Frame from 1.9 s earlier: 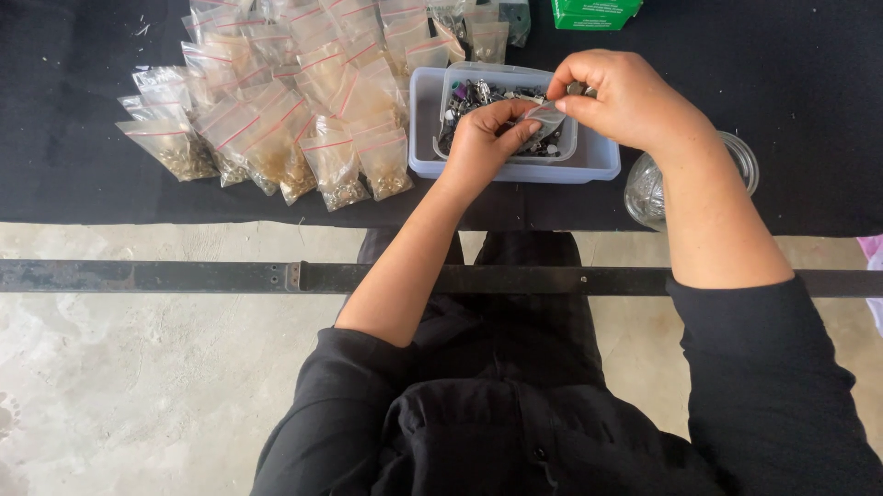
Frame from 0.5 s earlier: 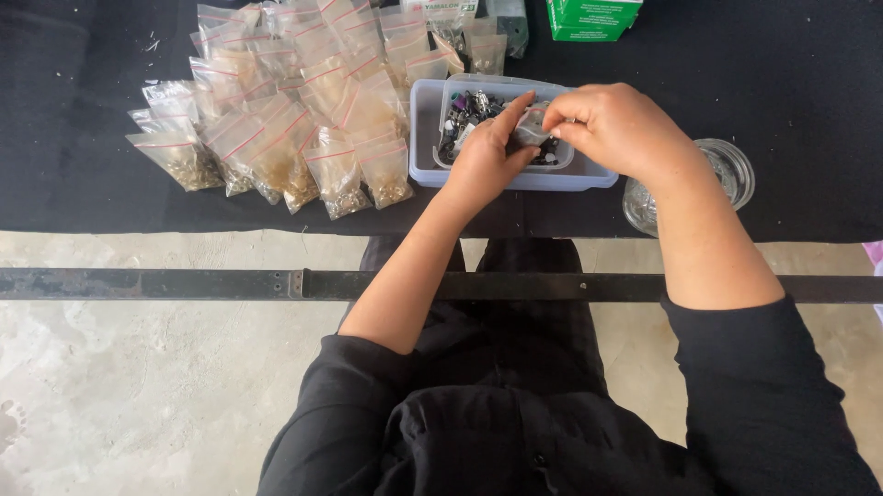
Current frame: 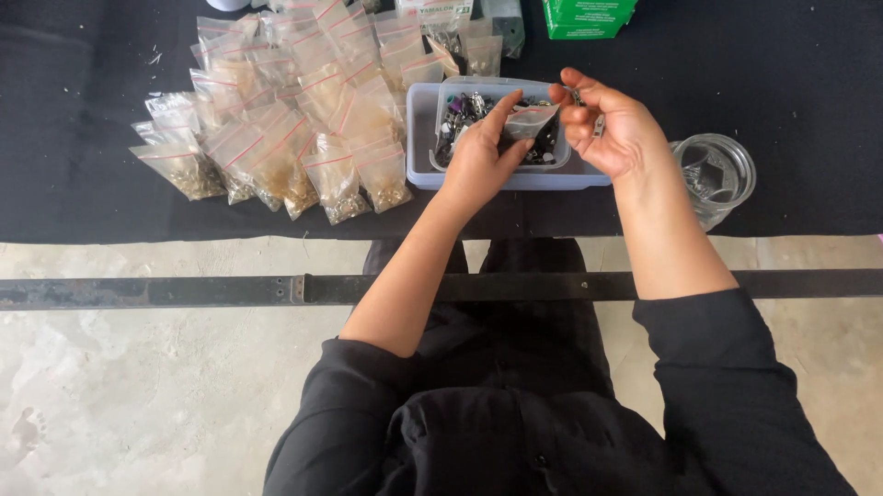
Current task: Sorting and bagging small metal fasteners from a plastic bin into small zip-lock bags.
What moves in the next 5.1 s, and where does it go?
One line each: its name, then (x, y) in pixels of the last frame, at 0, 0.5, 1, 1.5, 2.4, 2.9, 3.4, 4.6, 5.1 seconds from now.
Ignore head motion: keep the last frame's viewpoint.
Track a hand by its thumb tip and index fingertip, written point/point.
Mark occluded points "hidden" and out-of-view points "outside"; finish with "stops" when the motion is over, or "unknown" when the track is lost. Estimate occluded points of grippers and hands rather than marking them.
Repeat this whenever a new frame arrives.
handful of small metal fasteners: (588, 110) (595, 102) (604, 93) (544, 108) (574, 93) (592, 84) (547, 115) hidden hidden
right hand: (576, 94)/(567, 81) (547, 129)/(525, 108) (589, 80)/(577, 60) (544, 117)/(533, 106) (585, 96)/(580, 79) (578, 92)/(575, 85) (552, 119)/(545, 103) (551, 123)/(533, 120) (536, 121)/(508, 98)

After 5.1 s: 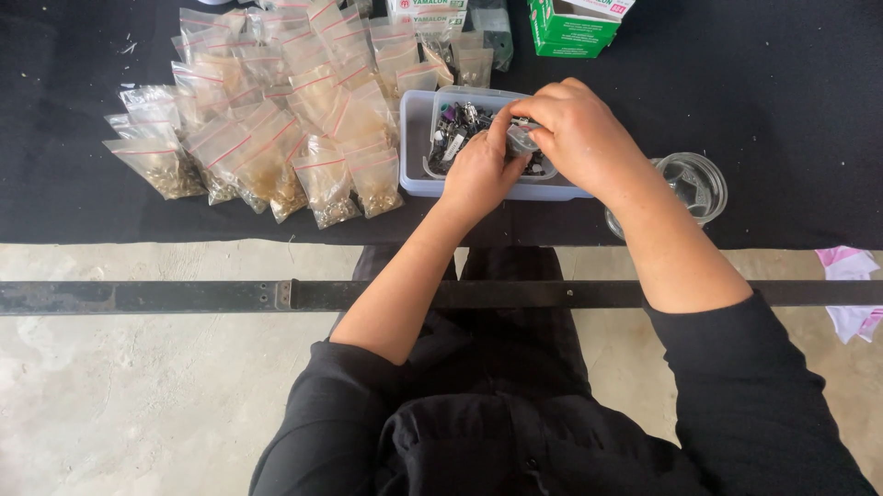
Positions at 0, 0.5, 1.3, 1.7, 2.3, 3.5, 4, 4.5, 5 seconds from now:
small zip-lock bag of dark metal fasteners: (520, 138) (521, 140) (493, 120) (498, 123) (492, 126) (538, 26) (510, 64) (491, 84) (491, 84)
small zip-lock bag with a few silver fasteners: (473, 68) (473, 68) (473, 68) (473, 68) (473, 68) (473, 68) (473, 68) (473, 68) (503, 20)
left hand: (525, 158)/(513, 106) (528, 160)/(513, 103) (492, 137)/(480, 87) (503, 133)/(486, 96) (508, 139)/(488, 97) (543, 302)/(558, 244) (542, 298)/(550, 252) stops
right hand: (537, 133)/(512, 109) (545, 154)/(541, 141) (540, 158)/(543, 153) (545, 114)/(543, 112) (498, 118)/(501, 120) (562, 5)/(553, 5) (510, 46)/(503, 31) (491, 47)/(490, 55) (523, 2)/(526, 9)

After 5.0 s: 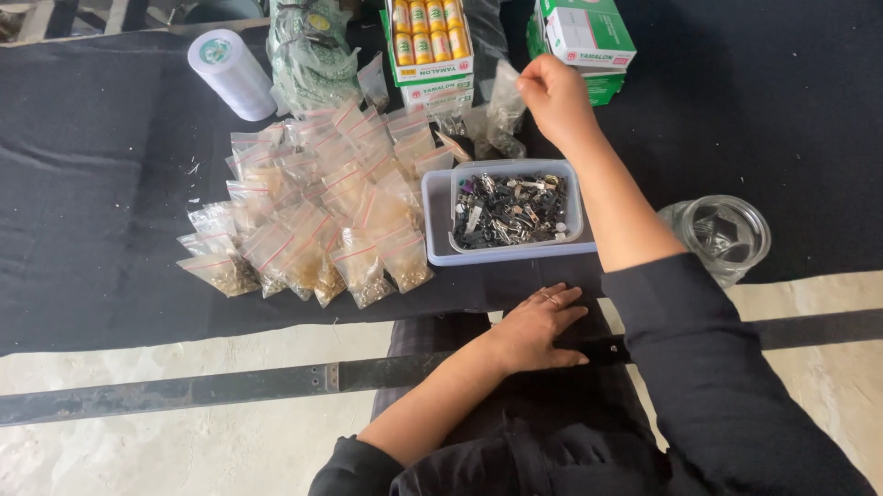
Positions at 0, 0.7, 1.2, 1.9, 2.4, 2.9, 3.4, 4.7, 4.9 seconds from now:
small zip-lock bag with a few silver fasteners: (505, 99) (575, 250) (528, 114) (479, 133) (531, 159) (567, 319) (553, 325) (531, 371) (527, 385)
left hand: (582, 363)/(584, 307) (543, 317)/(523, 272) (543, 381)/(545, 317) (542, 378)/(541, 311) (556, 393)/(558, 337) (577, 355)/(582, 302) (557, 342)/(564, 322) (522, 367)/(549, 354) (532, 389)/(557, 367)
right hand: (521, 82)/(525, 87) (597, 221)/(594, 222) (541, 91)/(539, 93) (480, 118)/(479, 119) (543, 136)/(543, 139) (576, 286)/(584, 285) (582, 312)/(592, 305) (539, 369)/(538, 364) (539, 375)/(540, 372)

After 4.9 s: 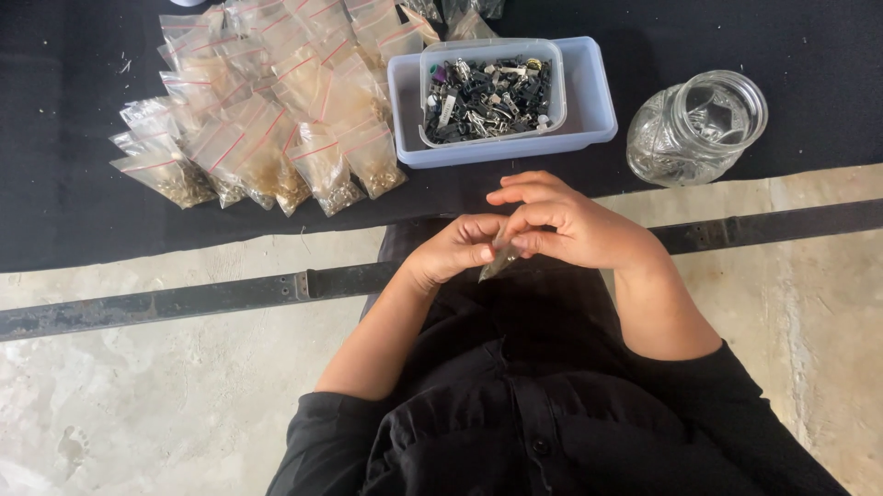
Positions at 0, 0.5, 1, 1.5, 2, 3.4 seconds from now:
small zip-lock bag with a few silver fasteners: (499, 254) (505, 232) (513, 235) stops
right hand: (512, 244)/(514, 243) (530, 221)/(529, 221) (490, 122)/(482, 104) (529, 82)/(515, 85) (493, 97)/(469, 95) (500, 92)/(508, 91)

